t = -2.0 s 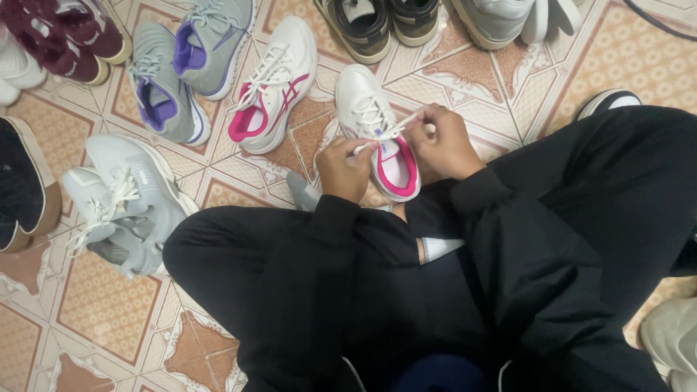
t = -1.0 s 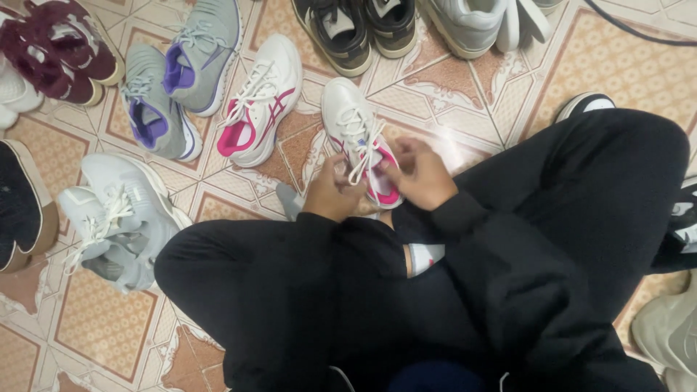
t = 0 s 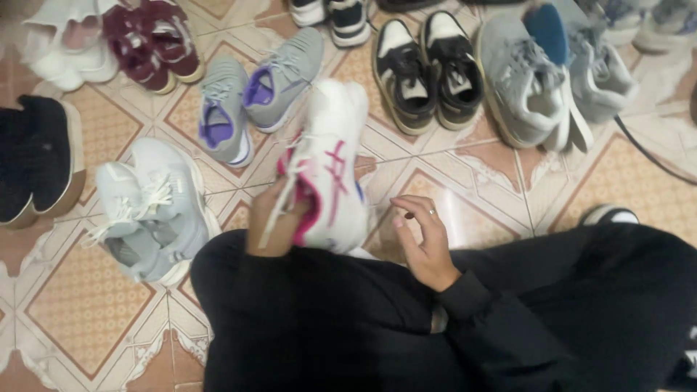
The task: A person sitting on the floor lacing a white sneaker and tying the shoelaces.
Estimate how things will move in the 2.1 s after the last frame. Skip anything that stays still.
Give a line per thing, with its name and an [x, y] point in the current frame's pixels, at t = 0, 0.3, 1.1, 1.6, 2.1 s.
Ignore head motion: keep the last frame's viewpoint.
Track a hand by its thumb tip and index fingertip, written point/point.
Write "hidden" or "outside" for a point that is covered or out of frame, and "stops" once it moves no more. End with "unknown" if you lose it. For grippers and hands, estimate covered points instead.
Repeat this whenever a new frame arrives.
white and pink sneaker: [330, 169] [258, 148] [293, 171] [343, 185] [339, 184]
white and pink sneaker: [335, 128] [329, 125] [386, 167] stops
left hand: [305, 206]/[303, 188] [245, 196]/[244, 173] [277, 194]/[268, 172] [342, 203]/[330, 186] [382, 224]/[371, 219]
right hand: [393, 218]/[388, 199] [308, 196]/[302, 166] [392, 219]/[410, 214] [383, 230]/[402, 233] [384, 233]/[395, 225]

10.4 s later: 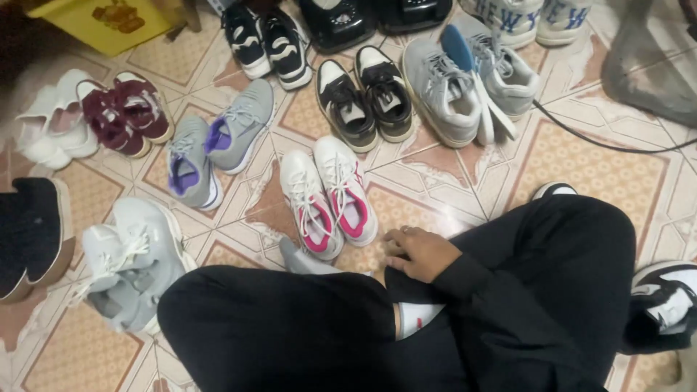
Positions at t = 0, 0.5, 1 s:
right hand: [387, 260]/[389, 242] [396, 266]/[394, 258] [390, 269]/[390, 249]

